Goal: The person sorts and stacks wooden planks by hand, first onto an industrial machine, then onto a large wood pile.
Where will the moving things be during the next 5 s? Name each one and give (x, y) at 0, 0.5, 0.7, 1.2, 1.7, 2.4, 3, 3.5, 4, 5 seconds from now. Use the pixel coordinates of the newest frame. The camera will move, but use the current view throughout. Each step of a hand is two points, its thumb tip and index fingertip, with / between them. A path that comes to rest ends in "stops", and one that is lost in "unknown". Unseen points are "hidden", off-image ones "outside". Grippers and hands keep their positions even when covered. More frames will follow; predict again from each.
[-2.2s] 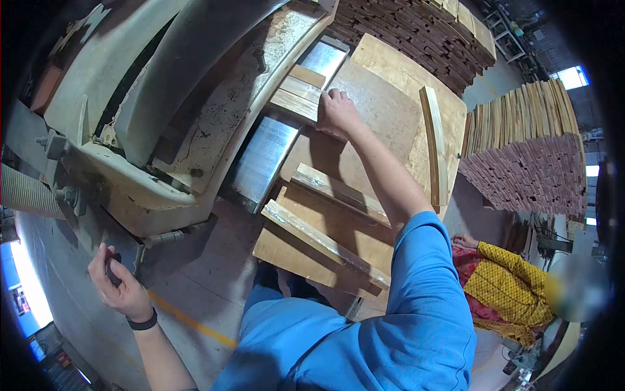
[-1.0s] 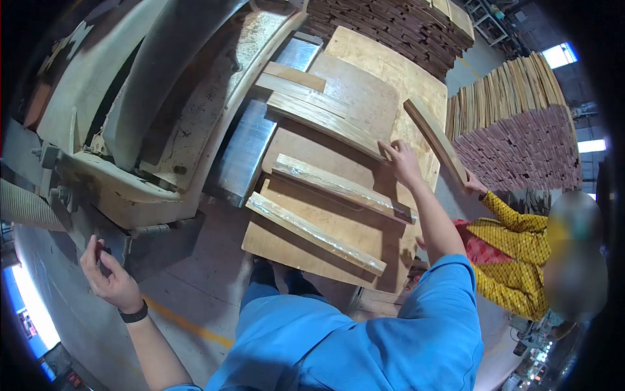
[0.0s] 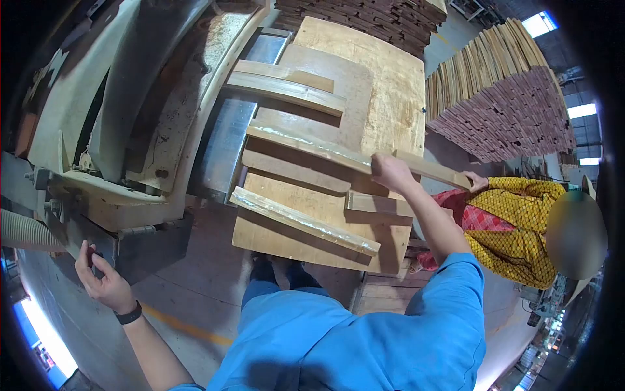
pale planed wooden plank: (285, 74) (278, 69) (283, 71) (328, 79) (324, 74) (331, 80) (331, 80) (331, 80) (331, 80) hidden
pale planed wooden plank: (286, 92) (286, 92) (286, 92) (286, 92) (286, 92) (312, 102) (322, 102) (318, 109) (318, 109) hidden
left hand: (93, 258)/(84, 242) (93, 259)/(85, 242) (92, 259)/(85, 242) (93, 260)/(86, 243) (93, 260)/(85, 242) (92, 258)/(84, 242) (91, 259)/(83, 242) (120, 328)/(110, 324) (171, 381)/(166, 377) (114, 351)/(115, 350)
right hand: (374, 177)/(377, 161) (315, 79)/(317, 62) (326, 85)/(320, 71) (373, 99)/(366, 93) (367, 91)/(366, 79) (359, 113)/(351, 109) (367, 115)/(358, 111) (267, 223)/(256, 215) (271, 304)/(273, 301) (105, 276)/(107, 273)

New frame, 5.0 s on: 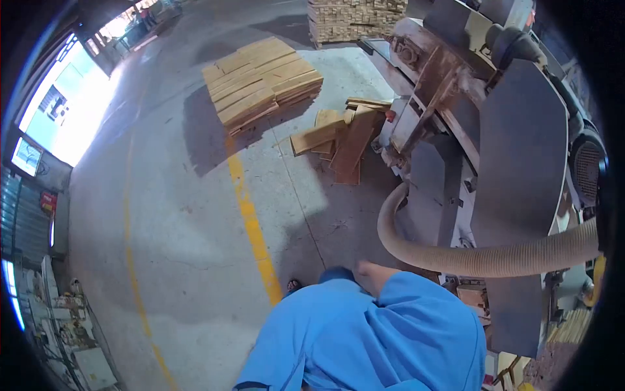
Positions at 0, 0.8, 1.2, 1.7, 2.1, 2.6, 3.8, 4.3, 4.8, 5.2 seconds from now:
left hand: (257, 337)/(257, 336) (236, 180)/(237, 183) (223, 103)/(224, 105) (230, 106)/(231, 107) (223, 112)/(224, 115) (279, 72)/(280, 75) (330, 9)/(329, 10) outside outside outside
right hand: (353, 272)/(354, 270) (325, 108)/(326, 107) (325, 145)/(326, 148) (327, 107)/(329, 110) (316, 81)/(318, 83) (335, 48)/(335, 49) (366, 5)/(367, 5) outside outside outside

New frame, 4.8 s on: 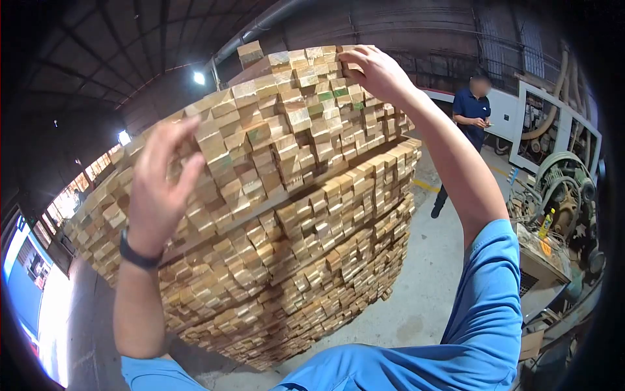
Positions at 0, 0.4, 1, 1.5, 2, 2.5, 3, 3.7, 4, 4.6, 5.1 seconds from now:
rough brown wooden plank: (329, 52) (329, 52) (329, 52) (341, 52) (338, 51) (340, 54) (338, 52) (385, 48) (397, 47) (428, 55) (452, 52)
rough brown wooden plank: (251, 54) (251, 54) (252, 53) (257, 51) (259, 47) (247, 49) (254, 44) (282, 31) (283, 24) (291, 30) (252, 40)
rough brown wooden plank: (313, 54) (313, 54) (313, 54) (313, 54) (313, 54) (318, 56) (321, 55) (358, 47) (371, 46) (404, 51) (447, 58)
rough brown wooden plank: (297, 57) (297, 57) (297, 57) (297, 57) (297, 57) (309, 56) (310, 56) (351, 48) (361, 46) (397, 52) (413, 58)
wooden plank with grey streak: hidden hidden hidden hidden (281, 59) (271, 62) (272, 60) (295, 53) (302, 50) (324, 54) (327, 86)
left hand: (201, 158)/(199, 121) (275, 68)/(253, 33) (273, 66)/(256, 39) (277, 63)/(263, 36) (273, 61)/(271, 29) (276, 62)/(255, 36) (270, 58)/(261, 36) outside/(270, 44) outside/(324, 28) (375, 25)/(368, 29) outside/(316, 9)
right hand: (351, 69)/(342, 55) (310, 54)/(309, 46) (310, 51)/(308, 47) (325, 67)/(320, 47) (317, 52)/(320, 48) (312, 48)/(313, 45) (307, 47)/(312, 41) (379, 26)/(368, 47) (367, 30)/(347, 50) (379, 37)/(357, 48) (383, 39)/(361, 42)

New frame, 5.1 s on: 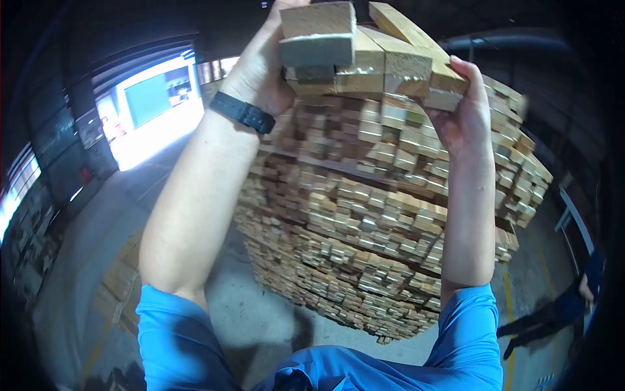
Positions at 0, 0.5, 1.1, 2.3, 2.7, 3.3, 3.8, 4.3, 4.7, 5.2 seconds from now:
rough brown wooden plank: (425, 54) (92, 180) (83, 388) outside outside outside hidden hidden hidden hidden
rough brown wooden plank: (317, 29) (84, 226) outside outside outside outside outside outside outside outside
rough brown wooden plank: (400, 61) (124, 351) (104, 390) outside stops
rough brown wooden plank: (359, 61) (128, 336) outside hidden hidden hidden hidden hidden outside outside
wooden plank with grey streak: (311, 78) (75, 225) outside outside outside outside outside outside outside outside
left hand: (292, 5)/(319, 12) (43, 265)/(68, 221) outside outside outside outside outside outside outside outside
right hand: (456, 57)/(435, 54) (181, 174)/(173, 169) (106, 371)/(99, 370) outside outside outside outside outside outside outside

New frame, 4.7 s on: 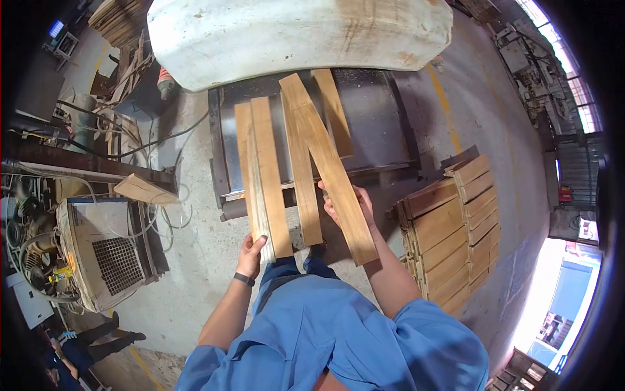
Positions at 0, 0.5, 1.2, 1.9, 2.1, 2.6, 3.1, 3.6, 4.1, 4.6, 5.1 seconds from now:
rough brown wooden plank: (329, 168) (331, 161) (315, 119) (313, 102) stops
rough brown wooden plank: (301, 168) (301, 168) (301, 168) (301, 168) (300, 164) (304, 161) (296, 139) (294, 100) stops
rough brown wooden plank: (270, 176) (263, 180) (262, 178) (262, 176) (262, 176) (263, 177) (263, 177) (263, 176) (266, 172) (284, 180) (342, 180)
wooden plank with grey streak: (252, 181) (244, 187) (244, 183) (243, 181) (244, 182) (244, 183) (244, 182) (244, 181) (247, 180) (252, 188) (249, 198)
left hand: (264, 238)/(263, 230) (260, 241)/(258, 233) (260, 240)/(257, 232) (259, 237)/(256, 230) (259, 237)/(256, 229) (258, 237)/(256, 229) (258, 237)/(257, 229) (259, 238)/(256, 230) (267, 231)/(264, 227) (249, 231)/(274, 231) (255, 239)/(276, 234)
right hand: (349, 186)/(326, 179) (345, 179)/(338, 164) (316, 146)/(334, 120) (304, 125)/(320, 103) (298, 207)/(313, 177) (324, 193)/(301, 191) (303, 180)/(312, 164) (285, 117)/(287, 103) (275, 217)/(285, 198) (302, 217)/(298, 209) (366, 224)/(353, 219)

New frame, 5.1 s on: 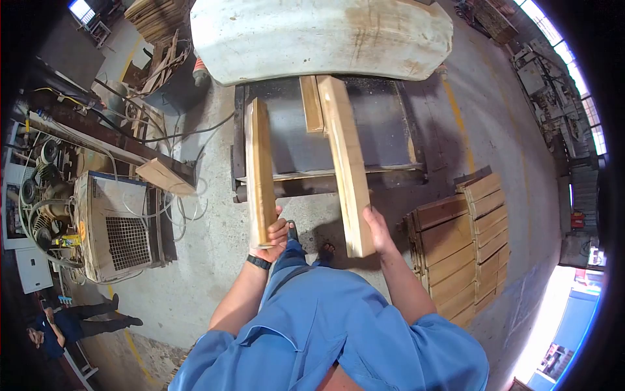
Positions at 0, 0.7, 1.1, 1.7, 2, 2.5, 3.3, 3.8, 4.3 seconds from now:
rough brown wooden plank: (329, 103) (329, 103) (329, 103) (329, 103) (327, 99) (323, 85) hidden hidden hidden
rough brown wooden plank: (346, 166) (357, 120) (344, 96) (342, 93) (342, 93) (338, 80) hidden hidden hidden
wooden plank with grey streak: (261, 173) (282, 124) (292, 103) (288, 92) (290, 95) (289, 85) hidden hidden hidden
left hand: (262, 211)/(281, 209) (297, 178)/(274, 157) (305, 134)/(282, 115) (303, 110)/(273, 101) (296, 110)/(294, 114) (291, 94)/(293, 95) (293, 79)/(292, 75) (333, 73)/(336, 72) (401, 243)/(404, 248)
right hand: (365, 208)/(355, 205) (359, 167)/(370, 145) (341, 123)/(350, 106) (347, 101)/(360, 94) (339, 112)/(342, 111) (329, 86)/(332, 83) (338, 95)/(341, 90) (374, 208)/(377, 201) (363, 344)/(372, 341)

